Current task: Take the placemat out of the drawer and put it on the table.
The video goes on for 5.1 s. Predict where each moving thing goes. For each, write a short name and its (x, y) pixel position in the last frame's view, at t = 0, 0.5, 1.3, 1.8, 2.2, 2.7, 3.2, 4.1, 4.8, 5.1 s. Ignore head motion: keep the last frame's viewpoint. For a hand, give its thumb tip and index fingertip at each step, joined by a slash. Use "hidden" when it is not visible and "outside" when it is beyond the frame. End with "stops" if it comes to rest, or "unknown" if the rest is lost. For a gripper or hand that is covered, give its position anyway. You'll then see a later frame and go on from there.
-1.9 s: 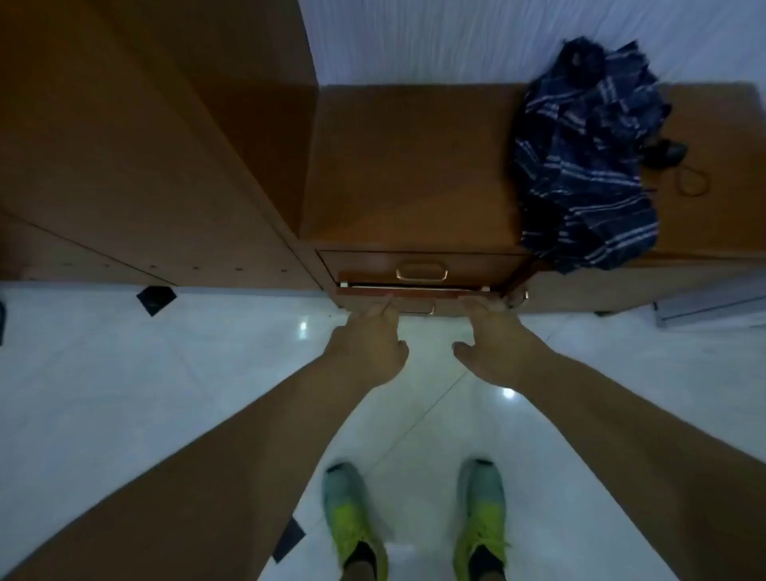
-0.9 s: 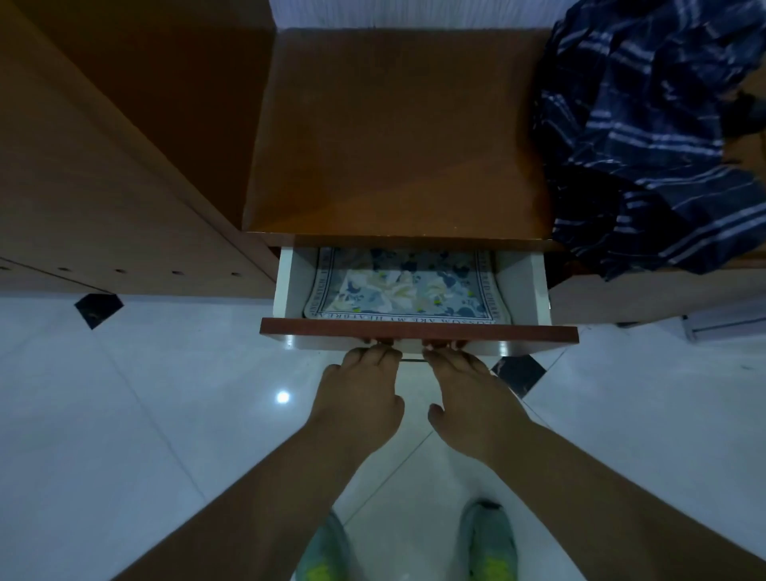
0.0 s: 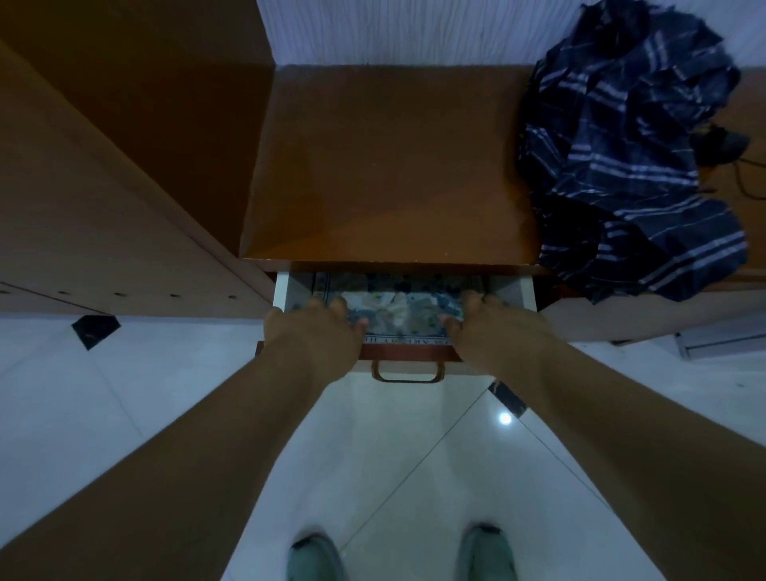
blue floral placemat with lettered border: (401, 310) (398, 312) (401, 290) (398, 296) (396, 322) (409, 336) (410, 358) (410, 385) hidden hidden
left hand: (356, 329)/(350, 306) (350, 328)/(344, 326) (339, 285)/(344, 272) (329, 325)/(322, 315) (330, 365)/(320, 332) (321, 355)/(315, 342) (316, 346)/(311, 347) (313, 404)/(282, 318) unknown
right hand: (442, 317)/(462, 304) (439, 327)/(457, 315) (445, 310)/(463, 292) (474, 325)/(489, 316) (489, 318)/(506, 320) (500, 349)/(518, 352) (516, 371)/(512, 366) (502, 407)/(488, 358) unknown

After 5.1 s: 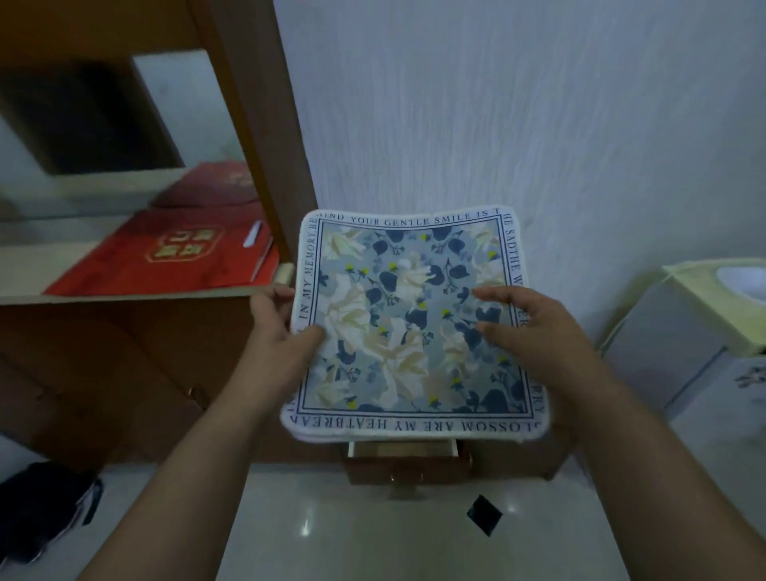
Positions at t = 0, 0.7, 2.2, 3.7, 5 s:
blue floral placemat with lettered border: (413, 320) outside hidden hidden hidden
left hand: (314, 325)/(297, 292) outside unknown
right hand: (477, 321)/(477, 291) (288, 484)/(246, 451) unknown

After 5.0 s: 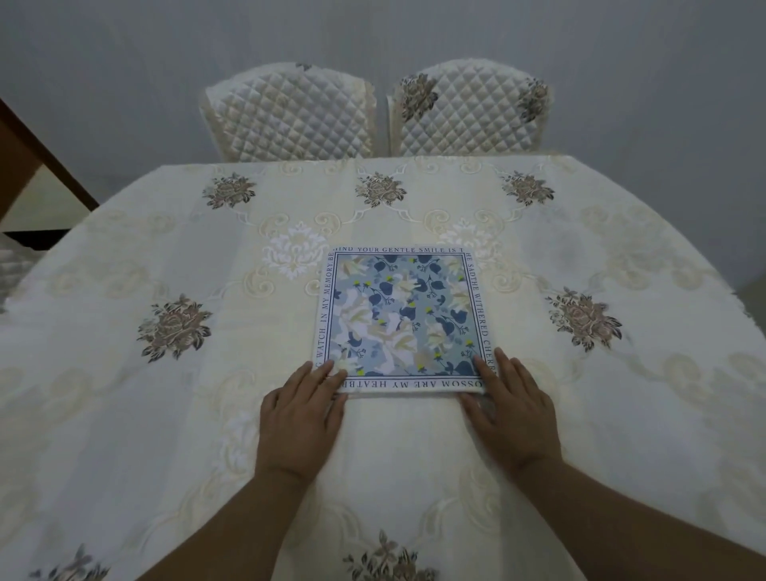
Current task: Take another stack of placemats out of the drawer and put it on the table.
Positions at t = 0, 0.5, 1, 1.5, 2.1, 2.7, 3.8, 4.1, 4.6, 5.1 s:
left hand: (339, 400)/(340, 374) (339, 417)/(322, 340) unknown
right hand: (467, 397)/(481, 356) (421, 413)/(435, 365) unknown

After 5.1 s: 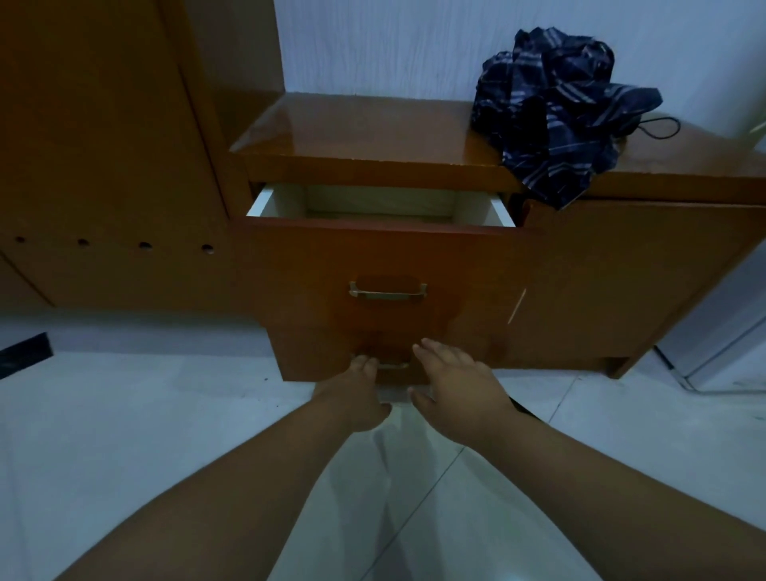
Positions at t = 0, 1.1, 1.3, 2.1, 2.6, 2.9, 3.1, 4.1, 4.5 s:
stack of white floral placemats: hidden (382, 351) (382, 351) (377, 356) (372, 357) (370, 356) (373, 357) (380, 339) (375, 373)
white wildflower placemat reading BEAUTIFUL: hidden (380, 343) (380, 343) (376, 342) (372, 342) (371, 343) (373, 344) (382, 326) (379, 337)
left hand: (392, 404)/(377, 357) (359, 357)/(335, 348) (341, 356)/(343, 335) (326, 361)/(323, 365) (316, 352)/(327, 350) (286, 356)/(317, 344) (283, 346)/(313, 338) (301, 315)/(309, 325) (296, 341)/(296, 353)
right hand: (409, 384)/(415, 338) (406, 375)/(432, 359) (412, 344)/(432, 345) (394, 354)/(413, 358) (389, 357)/(412, 362) (427, 358)/(421, 336) (451, 360)/(434, 337) (475, 345)/(451, 340) (462, 351)/(460, 349)

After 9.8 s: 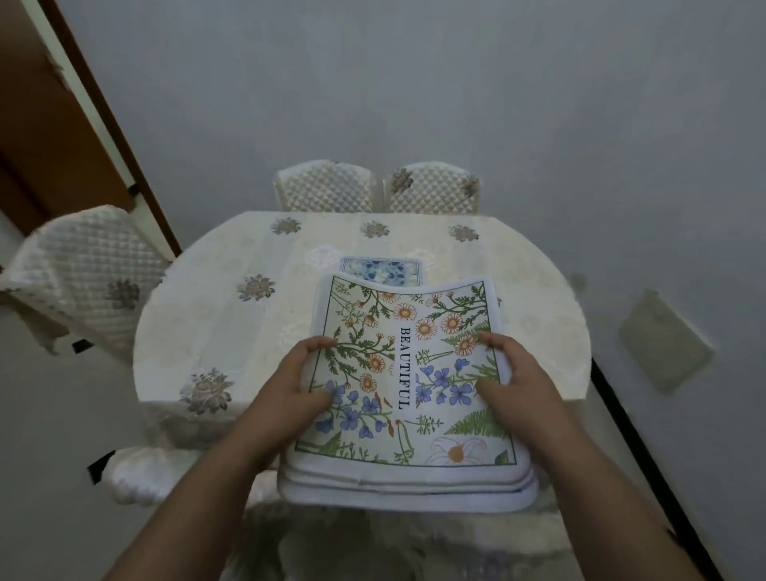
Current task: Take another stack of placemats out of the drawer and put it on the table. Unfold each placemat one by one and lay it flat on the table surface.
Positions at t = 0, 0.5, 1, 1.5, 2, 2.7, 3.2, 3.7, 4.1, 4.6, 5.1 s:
stack of white floral placemats: (407, 489) (395, 353) (381, 342) (384, 351) (383, 350) (394, 279) stops
white wildflower placemat reading BEAUTIFUL: (406, 369) (395, 251) (379, 269) (379, 273) (379, 276) (376, 300) (363, 265) (274, 311) (82, 418) outside outside
left hand: (333, 391)/(338, 344) (340, 269)/(346, 235) (358, 296)/(336, 278) (355, 317)/(341, 297) (349, 316)/(339, 304) (341, 319)/(350, 308) (306, 276)/(314, 254) (202, 356)/(195, 328) outside outside outside
right hand: (482, 380)/(476, 335) (444, 250)/(440, 229) (409, 292)/(421, 285) (397, 321)/(418, 299) (402, 321)/(421, 302) (415, 317)/(410, 306) (406, 280)/(413, 256) (355, 305)/(340, 262) (190, 389)/(174, 339) outside outside

